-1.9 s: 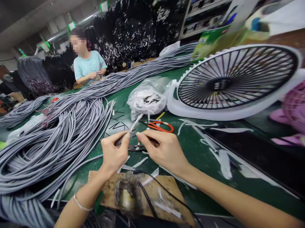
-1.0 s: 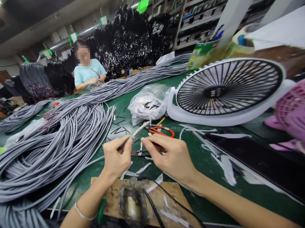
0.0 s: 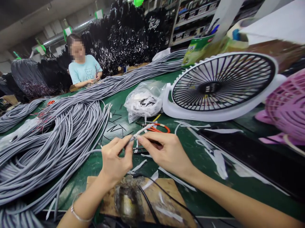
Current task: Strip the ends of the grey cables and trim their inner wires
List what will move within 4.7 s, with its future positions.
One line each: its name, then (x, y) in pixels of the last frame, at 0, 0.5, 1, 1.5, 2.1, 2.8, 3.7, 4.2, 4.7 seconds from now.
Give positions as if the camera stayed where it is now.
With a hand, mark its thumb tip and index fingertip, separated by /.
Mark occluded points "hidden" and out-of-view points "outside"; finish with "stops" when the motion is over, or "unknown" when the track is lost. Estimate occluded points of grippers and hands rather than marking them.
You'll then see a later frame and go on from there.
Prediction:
grey cable: (134, 137) (128, 133) (133, 135) (125, 132) (134, 136) (130, 135) (134, 135) (129, 135) (130, 138)
thin black pick tool: (152, 143) (153, 149) (150, 143) (150, 149) (152, 144) (153, 144) (151, 137) (154, 145) (151, 146)
left hand: (130, 142)/(133, 137) (124, 136)/(131, 139) (131, 141)/(135, 139) (123, 135)/(128, 136) (130, 139)/(134, 142) (126, 135)/(130, 145) (136, 136)/(135, 144) (127, 139)/(128, 139) (128, 142)/(131, 140)
right hand: (138, 136)/(140, 148) (138, 145)/(138, 156) (137, 135)/(139, 148) (136, 146)/(136, 156) (138, 139)/(139, 151) (140, 136)/(138, 143) (135, 132)/(134, 135) (142, 138)/(140, 145) (139, 138)/(138, 147)

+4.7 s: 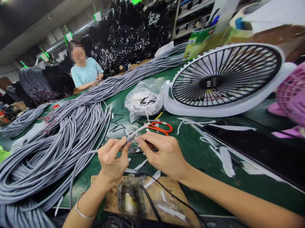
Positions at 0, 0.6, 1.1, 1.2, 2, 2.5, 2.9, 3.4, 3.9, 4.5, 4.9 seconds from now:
grey cable: (129, 138) (127, 133) (134, 140) (134, 140) (137, 141) (133, 138) (135, 136) (133, 139) (128, 136) (135, 137) (128, 135)
thin black pick tool: (149, 145) (156, 127) (145, 137) (148, 131) (155, 130) (160, 129) (165, 133) (147, 130) (175, 128) (153, 145) (151, 147)
left hand: (127, 142)/(130, 140) (124, 135)/(128, 140) (133, 139)/(128, 152) (133, 140)/(130, 151) (139, 143)/(139, 150) (133, 138)/(131, 149) (135, 137)/(137, 138) (133, 138)/(131, 142) (132, 143)/(118, 143) (134, 144)/(136, 137) (127, 137)/(126, 139)
right hand: (137, 138)/(138, 146) (139, 132)/(147, 135) (134, 143)/(130, 138) (133, 143)/(135, 139) (137, 127)/(143, 132) (135, 138)/(137, 124) (138, 142)/(144, 127) (134, 138)/(138, 133) (148, 123)/(154, 132) (137, 140)/(137, 147) (130, 161)/(128, 161)

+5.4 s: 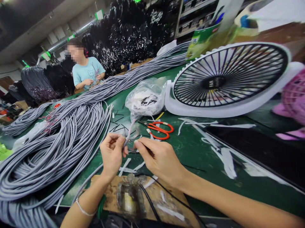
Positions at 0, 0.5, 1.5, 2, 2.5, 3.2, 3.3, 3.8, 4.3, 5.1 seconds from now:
grey cable: (127, 139) (128, 136) (130, 136) (135, 140) (135, 141) (127, 143) (127, 142) (131, 141) (133, 141) (134, 145)
thin black pick tool: (148, 150) (150, 149) (152, 149) hidden hidden (173, 116) (175, 107) hidden hidden hidden
left hand: (125, 135)/(122, 141) (129, 139)/(129, 136) (129, 139)/(129, 136) (135, 142)/(134, 138) (137, 143)/(125, 151) (124, 147)/(119, 151) (122, 148)/(122, 155) (127, 142)/(133, 140) (128, 143)/(134, 142) (132, 144)/(136, 145)
right hand: (136, 142)/(139, 154) (138, 141)/(141, 153) (140, 140)/(142, 152) (144, 129)/(149, 145) unknown

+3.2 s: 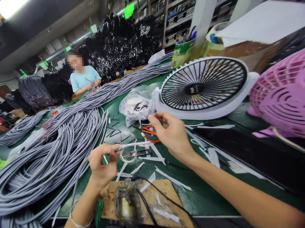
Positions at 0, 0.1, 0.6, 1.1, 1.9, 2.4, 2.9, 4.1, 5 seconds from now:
grey cable: (121, 147) (122, 147) (125, 145) (127, 145) (128, 149) (125, 142) (121, 138) (126, 146) (122, 148)
thin black pick tool: (161, 121) (161, 113) hidden hidden hidden hidden hidden (143, 139) (138, 153)
left hand: (119, 152)/(114, 155) (117, 152)/(117, 159) (122, 146)/(127, 144) (122, 147)/(128, 146) (126, 148)/(130, 149) (121, 144)/(128, 142) (116, 142)/(120, 140) (122, 146)/(124, 154) (127, 148)/(119, 146)
right hand: (149, 118)/(150, 123) (157, 118)/(156, 121) (137, 145)/(138, 146) (134, 144)/(136, 145) (129, 152)/(134, 162) (139, 143)/(141, 149) (165, 108)/(183, 120) (133, 140)/(133, 144) (130, 146)/(124, 148)

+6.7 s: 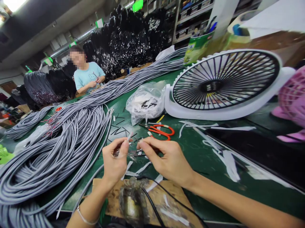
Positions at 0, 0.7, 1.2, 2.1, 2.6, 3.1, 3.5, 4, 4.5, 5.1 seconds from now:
grey cable: (128, 139) (130, 141) (131, 142) (131, 142) (133, 143) (129, 141) (135, 148) (140, 156) (140, 154) (134, 151)
thin black pick tool: (155, 150) (153, 154) (153, 155) (154, 153) (150, 154) hidden hidden hidden hidden hidden
left hand: (128, 141)/(133, 141) (131, 144)/(132, 138) (133, 147)/(133, 139) (131, 145)/(133, 139) (135, 147)/(136, 141) (129, 145)/(134, 145) (133, 148)/(137, 154) (138, 155)/(141, 159) (138, 152)/(140, 156) (134, 145)/(136, 154)
right hand: (141, 142)/(139, 153) (139, 146)/(140, 159) (139, 146)/(141, 159) (139, 145)/(147, 160) (138, 145)/(140, 156) unknown

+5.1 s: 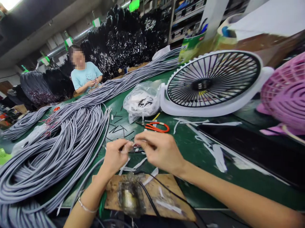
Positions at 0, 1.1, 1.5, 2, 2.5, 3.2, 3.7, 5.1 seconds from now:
grey cable: (131, 147) (129, 140) (126, 142) (126, 139) (133, 148) (117, 136) (124, 141) (120, 140)
black thread snips: (137, 149) hidden hidden hidden hidden (135, 130) (137, 148) (145, 141)
left hand: (131, 141)/(133, 149) (130, 141)/(125, 138) (121, 143)/(126, 139) (125, 141)/(127, 140) (131, 149)/(134, 156) (118, 137)/(123, 140) (120, 143)/(127, 141) (123, 140)/(127, 144)
right hand: (138, 140)/(134, 145) (128, 140)/(131, 143) (135, 142)/(138, 152) (132, 137)/(133, 127) (142, 133)/(137, 139) (139, 134)/(134, 133) (139, 146)/(133, 150) (131, 137)/(129, 140)

